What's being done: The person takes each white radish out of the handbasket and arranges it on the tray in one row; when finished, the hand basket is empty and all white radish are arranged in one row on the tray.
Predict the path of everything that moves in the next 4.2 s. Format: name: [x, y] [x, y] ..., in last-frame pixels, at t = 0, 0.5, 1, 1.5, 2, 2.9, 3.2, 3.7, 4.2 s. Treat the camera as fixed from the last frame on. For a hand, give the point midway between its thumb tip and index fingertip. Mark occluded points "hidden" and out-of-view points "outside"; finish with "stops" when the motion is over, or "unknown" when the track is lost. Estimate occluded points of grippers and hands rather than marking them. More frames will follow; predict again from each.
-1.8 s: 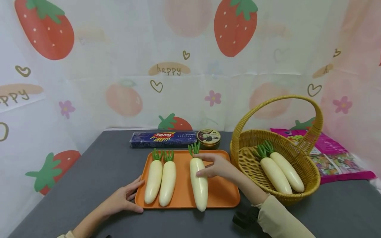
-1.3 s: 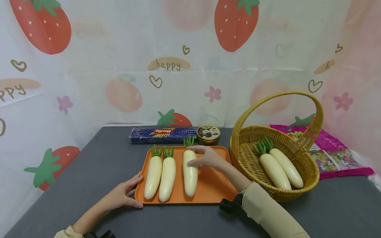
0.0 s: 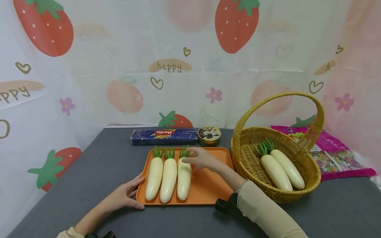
white radish with green top: [276, 172] [276, 172] [276, 172] [276, 172] [276, 172] [276, 172] [269, 171] [267, 169] [265, 165]
right hand: [182, 152] [192, 150] [225, 142] [250, 130] [254, 137] [249, 153] [249, 159] [248, 156] [248, 151]

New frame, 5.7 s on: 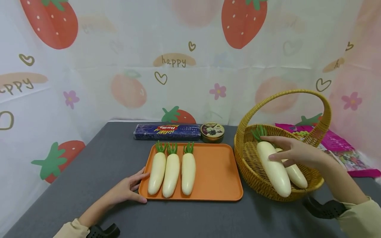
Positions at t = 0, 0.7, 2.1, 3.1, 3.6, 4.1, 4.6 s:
white radish with green top: [274, 167] [278, 186] [215, 167] [205, 173] [201, 174] stops
right hand: [257, 145] [258, 159] [203, 146] [198, 153] [197, 156] [195, 159] [193, 158]

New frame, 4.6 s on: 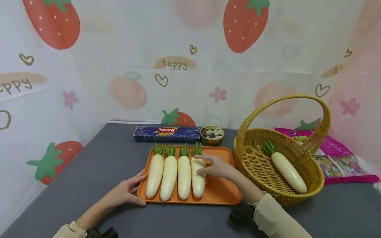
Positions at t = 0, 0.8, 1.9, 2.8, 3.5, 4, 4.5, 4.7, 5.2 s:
white radish with green top: [289, 171] [289, 171] [289, 171] [284, 167] [280, 166] [274, 158] [274, 160] [279, 160] [277, 168]
right hand: [193, 160] [247, 148] [263, 136] [263, 155] [263, 153] [259, 145] [259, 145] [261, 144] [260, 149]

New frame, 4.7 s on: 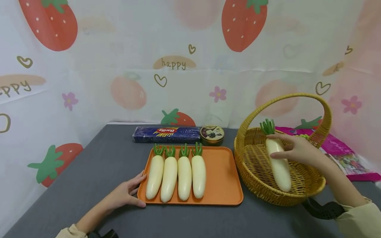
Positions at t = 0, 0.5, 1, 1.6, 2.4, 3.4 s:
white radish with green top: [279, 164] [278, 173] [279, 182] [280, 191] [259, 198] [226, 182]
right hand: [261, 143] [260, 149] [261, 157] [260, 161] [239, 172] [212, 159]

